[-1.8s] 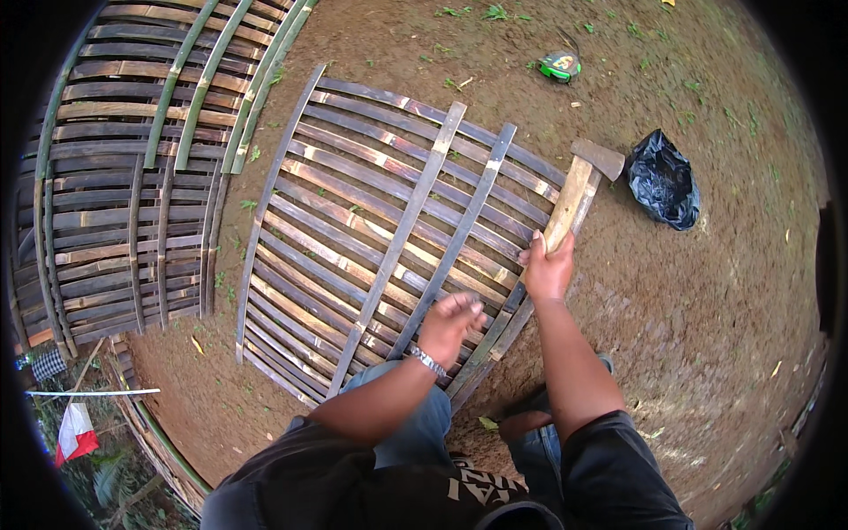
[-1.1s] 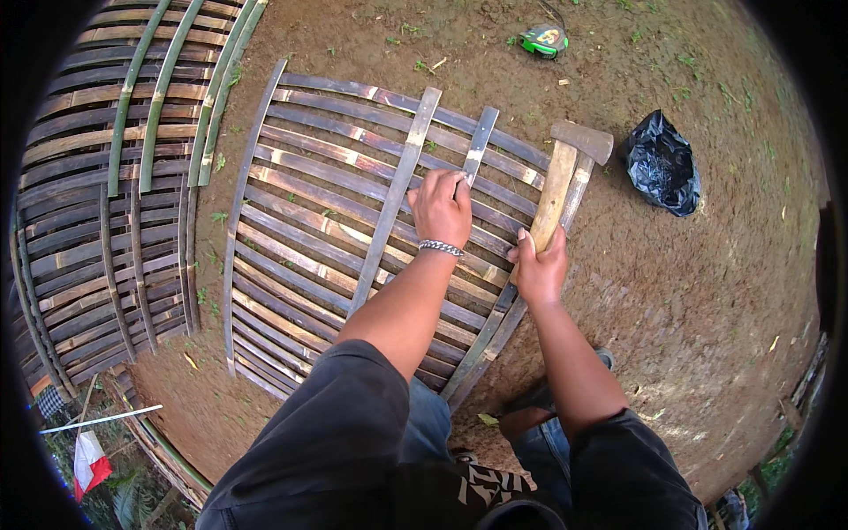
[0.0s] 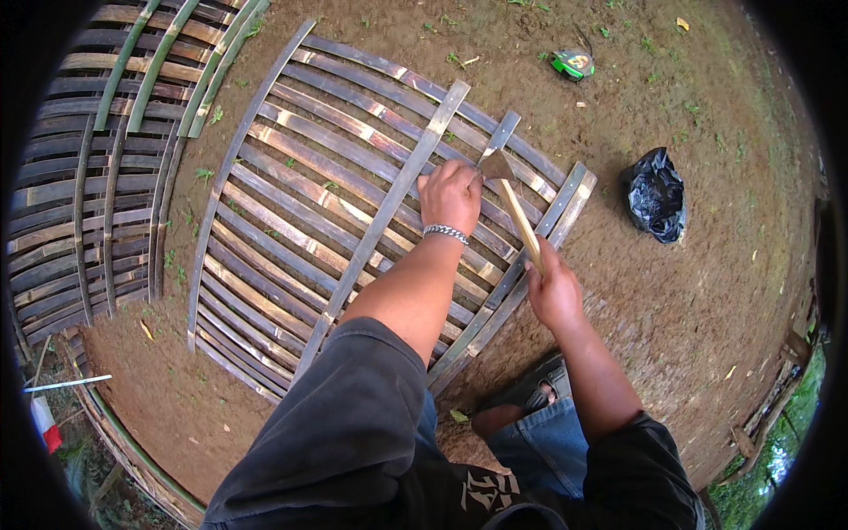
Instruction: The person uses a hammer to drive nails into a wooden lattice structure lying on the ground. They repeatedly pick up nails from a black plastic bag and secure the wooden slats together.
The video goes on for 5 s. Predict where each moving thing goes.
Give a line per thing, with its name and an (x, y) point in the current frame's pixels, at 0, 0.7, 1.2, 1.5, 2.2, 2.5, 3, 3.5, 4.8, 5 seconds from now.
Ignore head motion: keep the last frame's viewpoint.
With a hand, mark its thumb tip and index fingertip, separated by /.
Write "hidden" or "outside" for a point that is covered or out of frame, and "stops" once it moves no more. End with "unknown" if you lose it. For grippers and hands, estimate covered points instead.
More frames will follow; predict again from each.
hatchet with wooden handle: (511, 205) (515, 197) (515, 197) (519, 196) (536, 201) (524, 205) (547, 213) (515, 197) (510, 204) (552, 218)
left hand: (477, 178)/(475, 176) (478, 177)/(475, 176) (477, 177)/(476, 177) (478, 177)/(475, 178) (479, 178)/(477, 179) (479, 178)/(477, 177) (450, 179)/(434, 159) (440, 190)/(408, 164) stops
right hand: (532, 266)/(541, 234) (535, 262)/(541, 228) (538, 263)/(543, 231) (538, 263)/(543, 230) (537, 263)/(547, 231) (534, 266)/(542, 232) (544, 284)/(560, 250) (534, 260)/(541, 227) (540, 258)/(543, 227) (542, 258)/(553, 230)

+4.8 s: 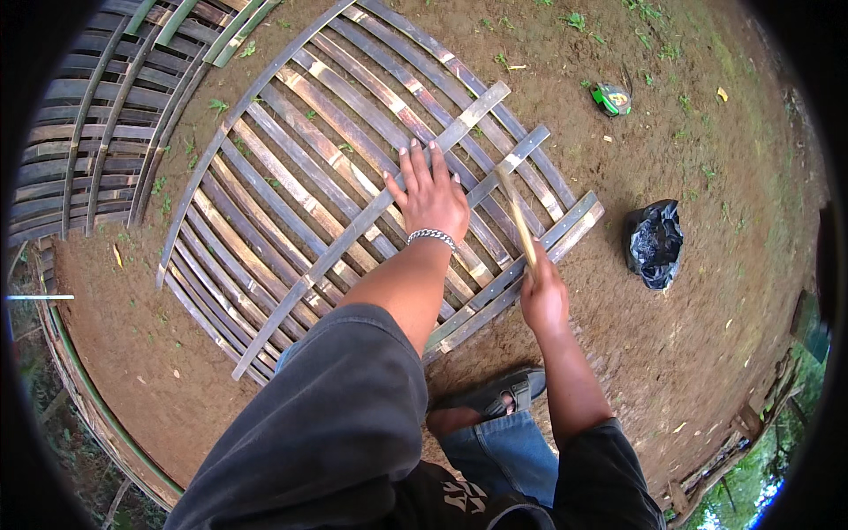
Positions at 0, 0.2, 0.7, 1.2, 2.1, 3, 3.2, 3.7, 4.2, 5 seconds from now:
hatchet with wooden handle: (515, 212) (554, 235) (533, 203) (517, 210) (580, 416) (578, 406) (577, 397) (593, 317) (548, 324) (513, 315)
small metal nail: hidden hidden hidden hidden hidden hidden hidden (454, 278) (467, 214) (481, 190)
right hand: (531, 270)/(542, 242) (534, 271)/(552, 246) (535, 265)/(546, 236) (529, 273)/(536, 242) (545, 442)/(556, 435) (545, 442)/(556, 430) (552, 436)/(562, 424) (560, 378)/(573, 359) (522, 391)/(531, 380) (492, 381)/(500, 362)

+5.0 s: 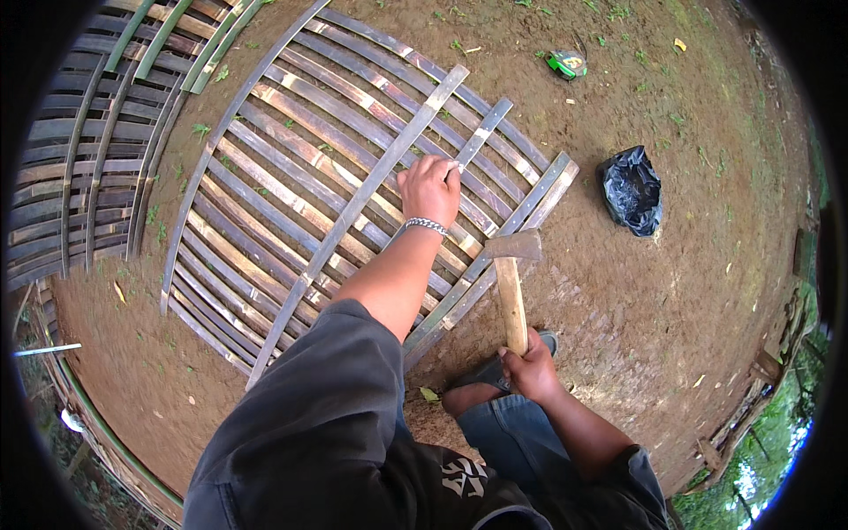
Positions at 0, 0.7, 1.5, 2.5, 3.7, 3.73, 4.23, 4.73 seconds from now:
hatchet with wooden handle: (509, 284) (495, 203) (491, 195) (487, 196) (491, 195) (492, 194) (519, 204) (494, 191)
left hand: (455, 172)/(453, 168) (458, 172)/(455, 168) (457, 174)/(454, 171) (455, 173)/(455, 172) (456, 175)/(454, 175) (456, 175)/(455, 174) (420, 166)/(395, 142) unknown
right hand: (499, 351)/(505, 333) (501, 263)/(513, 233) (503, 256)/(511, 226) (502, 257)/(510, 227) (502, 256)/(510, 225) (504, 255)/(512, 224) (523, 271)/(535, 239) (508, 251)/(515, 218)

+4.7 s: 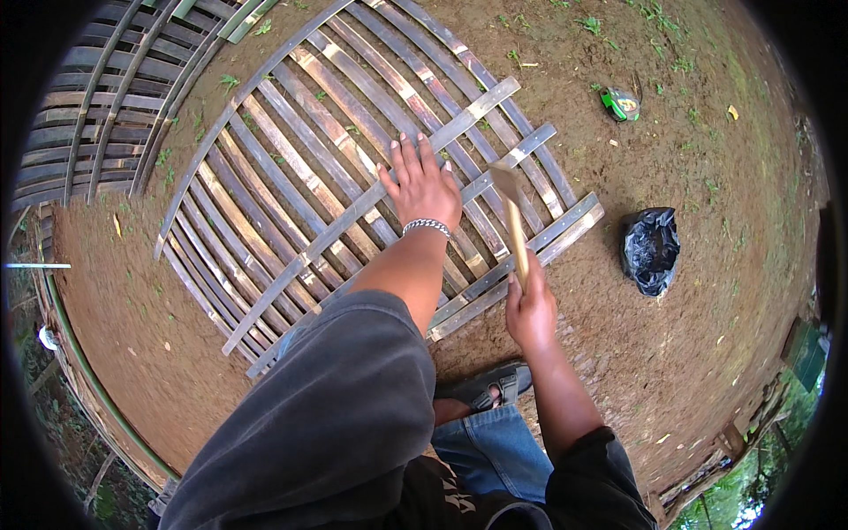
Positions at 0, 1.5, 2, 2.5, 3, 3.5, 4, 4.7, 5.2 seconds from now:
hatchet with wooden handle: (514, 216) (525, 203) (508, 214) (590, 415) (540, 426) (550, 417) (608, 409) (742, 427) (553, 503)
small metal nail: hidden hidden hidden hidden hidden hidden hidden (642, 444) (493, 521)
right hand: (513, 279)/(529, 249) (519, 271)/(536, 242) (517, 279)/(528, 249) (567, 446)/(584, 432) (506, 451)/(513, 447) (515, 447)/(522, 442) (563, 426)/(574, 420) (631, 462)/(659, 452) (507, 515)/(528, 511)

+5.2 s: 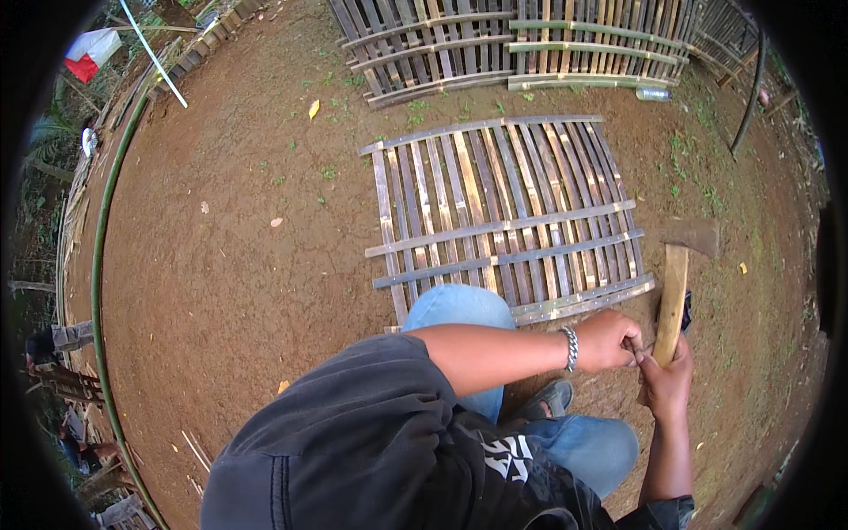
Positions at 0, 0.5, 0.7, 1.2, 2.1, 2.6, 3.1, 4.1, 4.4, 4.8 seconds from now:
hatchet with wooden handle: (677, 276) (676, 331) (667, 353) (628, 315) (603, 260) (608, 256) (612, 254) (625, 253) (616, 267) (621, 258)
small metal nail: (636, 348) (628, 364) (622, 355) (594, 235) (590, 238) (591, 238) (590, 237) (591, 237) hidden hidden
left hand: (633, 362)/(634, 353) (629, 368)/(623, 364) (624, 357)/(620, 355) (593, 238)/(593, 236) (589, 240)/(588, 239) (588, 239)/(588, 238) (588, 240)/(587, 239) (587, 235)/(585, 232) (570, 220)/(566, 201) (570, 222)/(567, 202)
right hand: (641, 348)/(656, 331) (644, 380)/(654, 375) (640, 392)/(647, 390) (612, 361)/(620, 355) (602, 297)/(610, 286) (605, 292)/(615, 278) (608, 291)/(618, 276) (618, 292)/(627, 280) (611, 303)/(620, 289) (610, 292)/(621, 275)

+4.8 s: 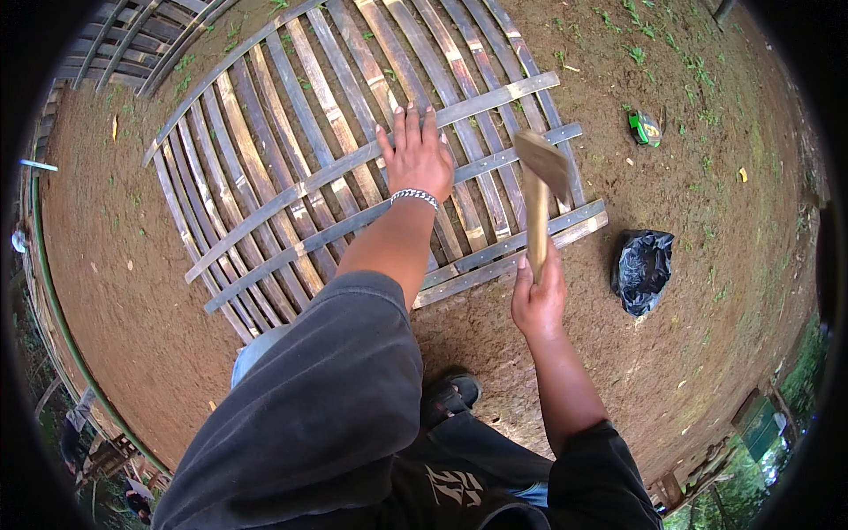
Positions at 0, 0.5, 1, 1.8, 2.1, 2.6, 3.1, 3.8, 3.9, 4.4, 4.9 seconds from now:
hatchet with wooden handle: (538, 199) (506, 196) (545, 194) (589, 207) (547, 184) (579, 328) (570, 406) (561, 397) (563, 392) (565, 383) (587, 352)
black plastic bag: (641, 270) (641, 270) (641, 270) (641, 270) (641, 270) (641, 270) (645, 265) (551, 319) stops
right hand: (519, 264)/(538, 233) (518, 257)/(534, 227) (522, 256)/(545, 231) (525, 251)/(545, 228) (519, 249)/(542, 224) (574, 375)/(587, 353) (537, 429)/(543, 427) (529, 424)/(539, 416) (531, 421)/(540, 413) (538, 415)/(545, 407) (563, 392)/(575, 379)

